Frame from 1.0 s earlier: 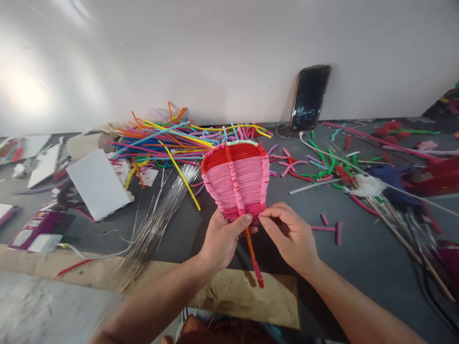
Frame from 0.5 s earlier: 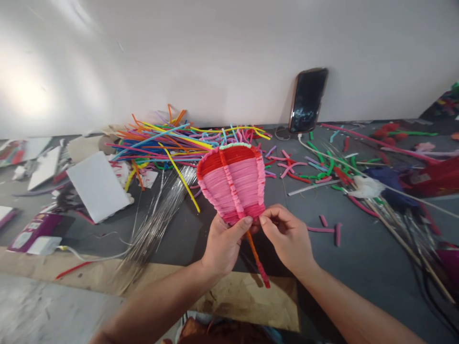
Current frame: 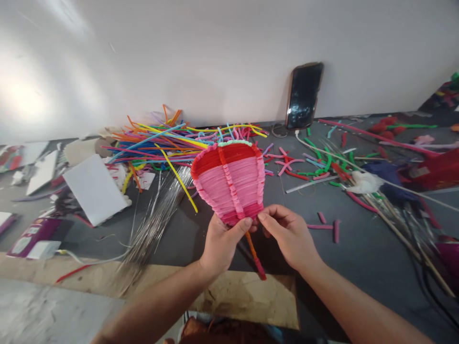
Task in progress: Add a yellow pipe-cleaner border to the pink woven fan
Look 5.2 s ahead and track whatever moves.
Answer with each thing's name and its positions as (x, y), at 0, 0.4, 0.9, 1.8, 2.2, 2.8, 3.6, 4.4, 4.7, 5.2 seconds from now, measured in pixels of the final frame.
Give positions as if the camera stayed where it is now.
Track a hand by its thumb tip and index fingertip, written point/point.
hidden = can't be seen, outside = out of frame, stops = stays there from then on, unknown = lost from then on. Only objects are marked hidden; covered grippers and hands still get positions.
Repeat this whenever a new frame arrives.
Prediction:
pink and red woven pipe-cleaner fan: (232, 184) (230, 186) (234, 186) (237, 185) (235, 185) (236, 186) (242, 193) (238, 190) (237, 184) (246, 180)
left hand: (252, 218)/(249, 214) (246, 214)/(246, 209) (250, 217)/(249, 212) (255, 221)/(252, 215) (252, 221)/(249, 214) (250, 217)/(245, 211) (245, 212)/(245, 216) (245, 215)/(243, 214) (248, 217)/(242, 209) (253, 218)/(246, 209)
right hand: (258, 214)/(260, 223) (258, 216)/(256, 209) (261, 215)/(255, 216) (259, 217)/(257, 219) (257, 215)/(255, 219) (262, 210)/(262, 225) (264, 219)/(260, 208) (265, 220)/(264, 203) (264, 213)/(266, 231) (269, 206)/(269, 223)

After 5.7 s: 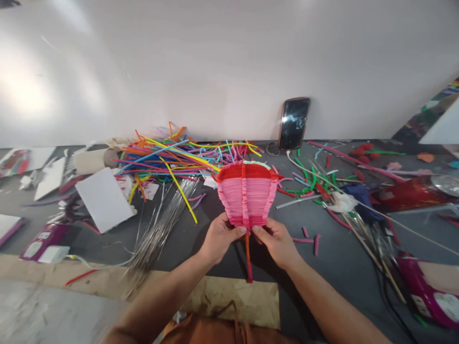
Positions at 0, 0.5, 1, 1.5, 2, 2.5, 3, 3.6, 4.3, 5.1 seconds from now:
pink and red woven pipe-cleaner fan: (247, 197) (247, 203) (260, 197) (252, 196) (256, 203) (255, 201) (236, 196) (238, 196) (240, 199) (245, 202)
left hand: (248, 228)/(243, 220) (245, 227)/(245, 224) (257, 244)/(237, 215) (249, 236)/(244, 227) (239, 226)/(239, 230) (240, 224)/(239, 228) (243, 222)/(245, 226) (250, 228)/(254, 229) (256, 233)/(253, 228) (253, 231)/(252, 230)
right hand: (253, 225)/(254, 233) (258, 223)/(257, 233) (265, 226)/(264, 236) (265, 226)/(260, 224) (259, 229)/(257, 236) (252, 237)/(253, 236) (261, 226)/(262, 224) (258, 230)/(255, 229) (261, 231)/(257, 233) (261, 226)/(261, 236)

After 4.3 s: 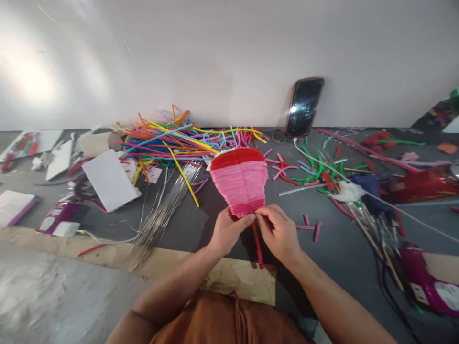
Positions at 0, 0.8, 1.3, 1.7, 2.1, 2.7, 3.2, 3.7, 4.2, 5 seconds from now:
pink and red woven pipe-cleaner fan: (241, 183) (246, 186) (242, 184) (237, 181) (238, 179) (243, 178) (265, 183) (262, 183) (263, 182) (259, 184)
left hand: (256, 216)/(253, 212) (252, 214)/(252, 213) (246, 207)/(249, 212) (253, 211)/(256, 213) (252, 211)/(255, 213) (249, 210)/(245, 207) (254, 216)/(253, 217) (253, 216)/(251, 219) (254, 216)/(254, 221) (255, 226)/(259, 226)
right hand: (261, 215)/(256, 216) (261, 210)/(261, 220) (265, 209)/(264, 207) (260, 217)/(254, 215) (260, 212)/(258, 213) (259, 216)/(253, 213) (263, 206)/(264, 216) (261, 210)/(261, 216) (263, 210)/(262, 214) (267, 205)/(265, 213)

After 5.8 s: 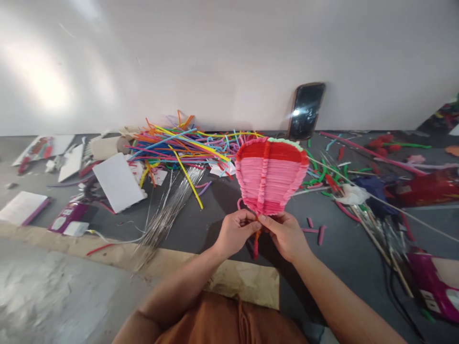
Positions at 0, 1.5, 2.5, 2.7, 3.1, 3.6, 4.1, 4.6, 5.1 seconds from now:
pink and red woven pipe-cleaner fan: (268, 178) (257, 184) (256, 186) (255, 186) (254, 186) (255, 189) (261, 192) (258, 197) (262, 202)
left hand: (265, 224)/(258, 224) (258, 216)/(256, 214) (260, 216)/(258, 214) (259, 216)/(256, 213) (256, 215)/(252, 214) (252, 210)/(253, 213) (258, 215)/(257, 216) (253, 209)/(253, 209) (251, 206)/(254, 206)

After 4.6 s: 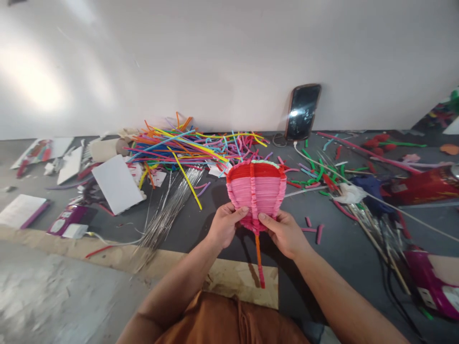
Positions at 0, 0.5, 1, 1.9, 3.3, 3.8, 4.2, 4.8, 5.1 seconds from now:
pink and red woven pipe-cleaner fan: (256, 197) (260, 202) (260, 207) (266, 204) (318, 187) (220, 190) (244, 191) (244, 188) (241, 187)
left hand: (251, 209)/(252, 209) (249, 206)/(252, 206) (248, 205)/(249, 204) (256, 214)/(256, 216) (231, 210)/(232, 215) (236, 209)/(238, 201) (243, 210)/(249, 207) (244, 207)/(245, 211) (241, 206)/(241, 210)
right hand: (259, 215)/(255, 210) (259, 215)/(255, 207) (264, 208)/(259, 202) (273, 201)/(270, 199) (314, 203)/(310, 222) (259, 212)/(256, 206) (253, 210)/(253, 212) (253, 209)/(251, 216) (245, 218)/(249, 223)

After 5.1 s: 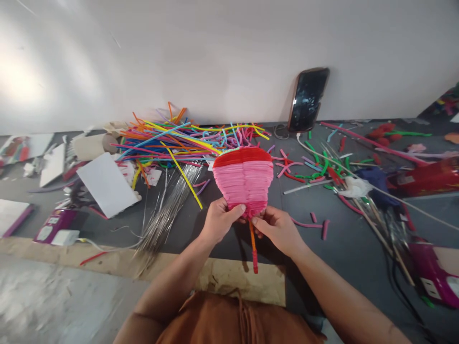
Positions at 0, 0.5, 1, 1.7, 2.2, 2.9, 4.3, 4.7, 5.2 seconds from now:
pink and red woven pipe-cleaner fan: (245, 184) (244, 183) (246, 180) (249, 183) (242, 181) (244, 183) (251, 182) (249, 184) (265, 179)
left hand: (246, 205)/(245, 209) (249, 208)/(249, 208) (256, 214)/(255, 213) (259, 216)/(258, 215) (251, 212)/(249, 213) (254, 216)/(253, 217) (250, 207)/(250, 204) (245, 201)/(243, 202) (257, 217)/(256, 211)
right hand: (250, 218)/(254, 222) (261, 210)/(257, 215) (265, 206)/(261, 208) (259, 213)/(260, 211) (267, 210)/(268, 204) (268, 210)/(264, 211) (265, 205)/(265, 209) (262, 206)/(262, 209) (266, 204)/(266, 205)

